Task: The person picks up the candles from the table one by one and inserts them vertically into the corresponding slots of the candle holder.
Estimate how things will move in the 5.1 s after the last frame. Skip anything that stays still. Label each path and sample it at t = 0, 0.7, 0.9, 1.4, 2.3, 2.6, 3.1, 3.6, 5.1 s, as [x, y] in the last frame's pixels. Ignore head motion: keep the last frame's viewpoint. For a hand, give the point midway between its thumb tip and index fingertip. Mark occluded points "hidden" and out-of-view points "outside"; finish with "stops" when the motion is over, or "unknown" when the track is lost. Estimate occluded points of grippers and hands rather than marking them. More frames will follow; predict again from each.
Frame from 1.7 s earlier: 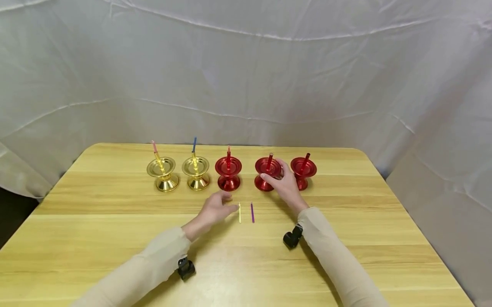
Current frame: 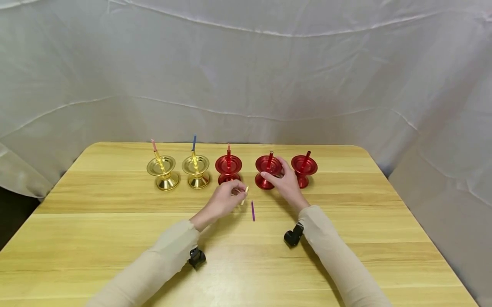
yellow candle: [245, 195] [260, 164] [263, 155] [272, 144] stops
left hand: [248, 193] [262, 160] [266, 151] [274, 140] [277, 140] [276, 139] [278, 141] [277, 143] [265, 159]

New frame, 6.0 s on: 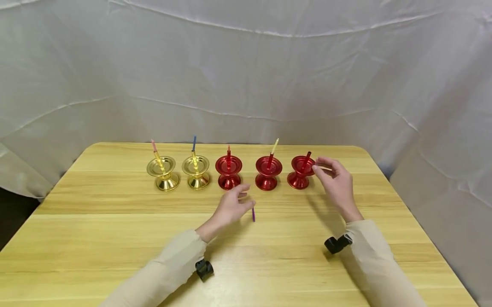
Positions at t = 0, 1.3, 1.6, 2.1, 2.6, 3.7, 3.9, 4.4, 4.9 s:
purple candle: [254, 213] [253, 212] [254, 212] [255, 201] [262, 190] [292, 163] [298, 157] [311, 144] [313, 145]
left hand: [254, 193] [255, 210] [257, 214] [255, 205] [265, 187] [296, 158] [301, 152] [312, 141] [315, 141]

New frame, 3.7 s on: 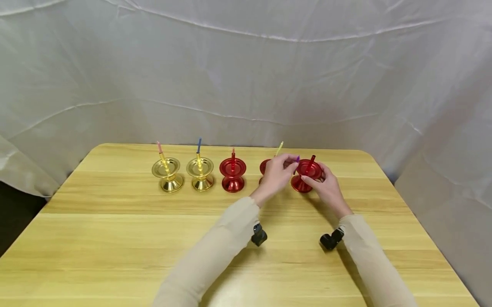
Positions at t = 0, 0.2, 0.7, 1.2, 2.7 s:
purple candle: [296, 165] [301, 159] [314, 147] [317, 148] [315, 152]
left hand: [300, 161] [305, 155] [316, 144] [319, 144] [311, 165]

